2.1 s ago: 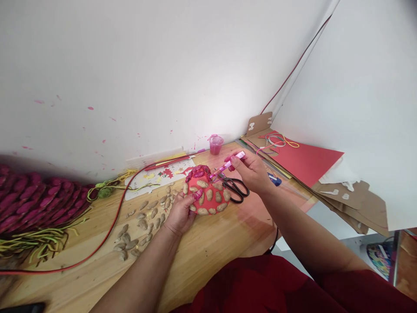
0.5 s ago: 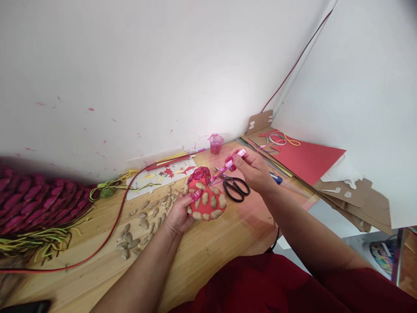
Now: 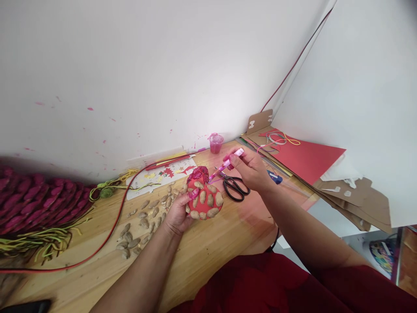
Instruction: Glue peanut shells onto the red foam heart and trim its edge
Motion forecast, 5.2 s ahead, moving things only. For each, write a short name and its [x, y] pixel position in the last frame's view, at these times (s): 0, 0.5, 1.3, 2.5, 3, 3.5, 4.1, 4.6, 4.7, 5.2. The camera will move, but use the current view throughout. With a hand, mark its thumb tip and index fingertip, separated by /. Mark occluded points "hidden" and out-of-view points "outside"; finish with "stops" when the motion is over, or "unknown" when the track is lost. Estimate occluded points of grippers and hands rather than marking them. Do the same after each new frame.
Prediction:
pink and white paint marker: [227, 163] [227, 165] [228, 160] [226, 162] [223, 162] [220, 166] [215, 184] [224, 174] [226, 169] [223, 169]
left hand: [200, 190]/[201, 183] [199, 190]/[201, 186] [197, 192]/[200, 189] [203, 191]/[204, 187] [209, 192]/[205, 186] [208, 189]/[208, 186] [208, 190]/[207, 188] stops
right hand: [231, 155]/[228, 162] [229, 156]/[226, 163] [230, 153]/[228, 160] [228, 156]/[225, 160] [222, 160]/[220, 162] [220, 165]/[217, 167] [214, 183]/[211, 184] [221, 175]/[219, 176] [224, 168]/[222, 170] [221, 169]/[218, 170]

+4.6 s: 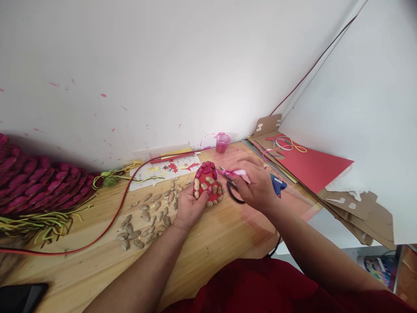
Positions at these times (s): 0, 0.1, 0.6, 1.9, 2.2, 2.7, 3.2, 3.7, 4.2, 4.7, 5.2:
red foam cutout with peanut shells: [208, 184] [208, 185] [209, 185] [206, 184] [206, 184] [205, 184] [205, 184] [205, 184] [206, 185] [207, 185] [199, 177]
pink and white paint marker: [232, 174] [235, 169] [231, 169] [230, 171] [228, 173] [225, 174] [228, 172] [229, 170] [233, 169] [233, 165] [253, 160]
left hand: [214, 189]/[212, 185] [215, 190]/[213, 185] [215, 190]/[213, 186] [208, 184]/[205, 180] [209, 184]/[205, 181] [209, 184]/[205, 182] [208, 183]/[203, 181] [208, 183]/[203, 181] [207, 184]/[197, 190] [204, 183]/[194, 191] [197, 174]/[187, 187]
right hand: [230, 175]/[227, 175] [233, 168]/[230, 170] [230, 169]/[226, 170] [229, 171]/[227, 172] [225, 174]/[224, 175] [225, 173]/[223, 175] [227, 172]/[225, 174] [230, 169]/[227, 171] [232, 167]/[230, 169] [235, 162]/[232, 163] [261, 153]/[254, 157]

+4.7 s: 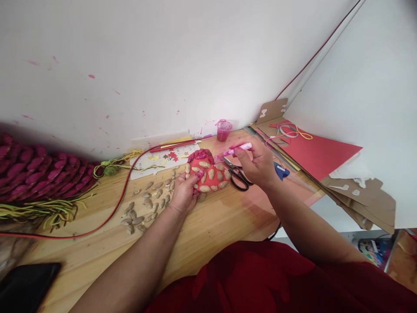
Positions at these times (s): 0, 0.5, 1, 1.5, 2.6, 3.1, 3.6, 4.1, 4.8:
red foam cutout with peanut shells: [207, 172] [199, 164] [197, 162] [193, 157] [209, 171] [210, 171] [203, 166] stops
pink and white paint marker: [235, 150] [256, 145] [221, 191] [222, 194] [265, 148] [246, 116] [226, 121] [225, 119] [229, 148]
left hand: [205, 170]/[194, 179] [196, 161]/[187, 174] [189, 158]/[186, 170] [185, 152]/[182, 168] [211, 170]/[200, 179] [216, 176]/[209, 174] [207, 168]/[202, 173] [208, 169]/[199, 177] [207, 170]/[204, 169]
right hand: [236, 147]/[233, 149] [265, 137]/[257, 142] [228, 173]/[221, 180] [227, 177]/[225, 183] [267, 138]/[267, 145] [249, 105]/[246, 114] [221, 123]/[226, 128] [223, 117]/[227, 123] [231, 144]/[229, 145]

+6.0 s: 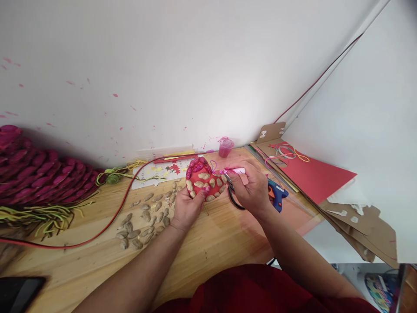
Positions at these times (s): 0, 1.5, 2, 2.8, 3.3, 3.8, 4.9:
pink and white paint marker: [229, 172] [230, 177] [232, 177] [228, 181] [230, 181] [232, 180] [232, 177]
left hand: [210, 187]/[208, 181] [211, 186]/[209, 183] [211, 185]/[207, 184] [211, 186]/[203, 193] [209, 185]/[201, 191] stops
right hand: [230, 171]/[227, 170] [228, 176]/[226, 177] [231, 177]/[229, 177] [224, 180]/[220, 178] [228, 181]/[225, 181] [230, 180]/[227, 179] [229, 178]/[227, 179]

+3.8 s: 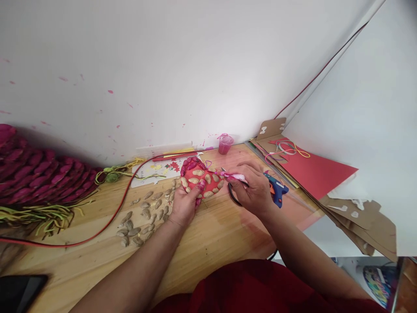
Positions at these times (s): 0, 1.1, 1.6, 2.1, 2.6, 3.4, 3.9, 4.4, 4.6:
left hand: [208, 181]/[198, 187] [208, 181]/[198, 186] [209, 181]/[198, 187] [209, 182]/[200, 186] [209, 182]/[199, 187] [208, 182]/[198, 189] [208, 183]/[203, 185] [208, 183]/[205, 181] [208, 183]/[205, 180]
right hand: [229, 177]/[226, 176] [228, 175]/[226, 176] [227, 177]/[224, 178] [228, 177]/[225, 177] [227, 178]/[224, 177] [230, 176]/[228, 176] [234, 171]/[232, 173] [234, 169]/[232, 171] [236, 168]/[232, 171]

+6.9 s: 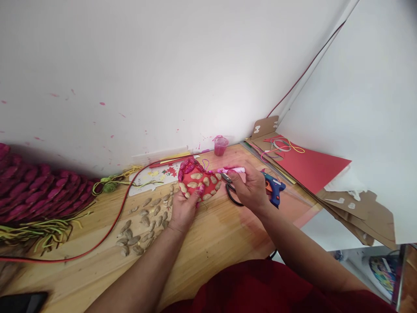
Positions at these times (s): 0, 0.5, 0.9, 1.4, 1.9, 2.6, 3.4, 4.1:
right hand: [231, 170]/[228, 171] [232, 169]/[229, 171] [232, 169]/[229, 171] [228, 173]/[226, 174] [225, 178]/[222, 176] [226, 174]/[223, 173] [230, 171]/[227, 171] [233, 169]/[229, 170]

